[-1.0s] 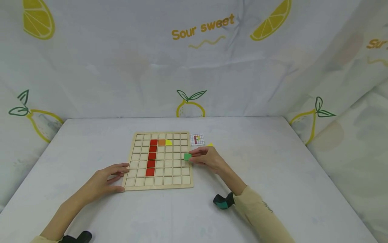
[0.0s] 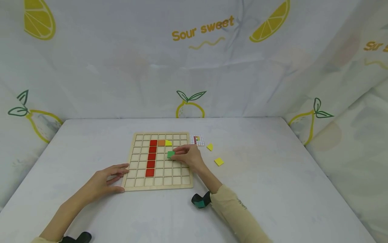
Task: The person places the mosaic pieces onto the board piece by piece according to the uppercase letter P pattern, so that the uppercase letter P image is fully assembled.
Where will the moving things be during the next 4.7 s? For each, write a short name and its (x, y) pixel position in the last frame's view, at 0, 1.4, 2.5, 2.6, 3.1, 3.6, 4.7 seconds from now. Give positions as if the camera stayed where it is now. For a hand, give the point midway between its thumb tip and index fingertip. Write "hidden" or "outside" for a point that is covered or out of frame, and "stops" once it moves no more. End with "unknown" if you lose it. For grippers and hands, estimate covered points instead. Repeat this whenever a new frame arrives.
green square tile: (171, 155) (161, 156) stops
right hand: (176, 155) (168, 157) (180, 154) (183, 155) (211, 154) (227, 149) (217, 146)

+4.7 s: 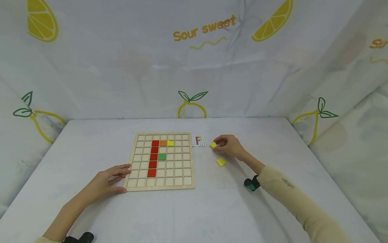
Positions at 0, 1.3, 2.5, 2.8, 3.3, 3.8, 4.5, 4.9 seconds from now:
yellow quarter-circle tile: (213, 144) (201, 150) (174, 154) (172, 155) stops
right hand: (219, 146) (206, 152) (178, 156) stops

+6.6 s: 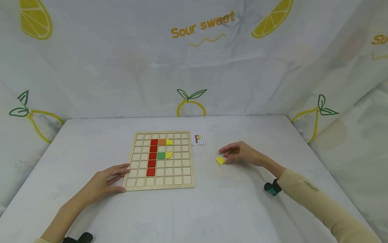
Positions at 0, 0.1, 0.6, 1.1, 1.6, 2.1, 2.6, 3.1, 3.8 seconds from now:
yellow square tile: (221, 160) (221, 160) (221, 157) (224, 152) (221, 148) (205, 145) (191, 145) (179, 145) (172, 147)
right hand: (227, 157) (227, 159) (228, 158) (231, 153) (228, 148) (212, 146) (198, 145) (186, 145) (179, 147)

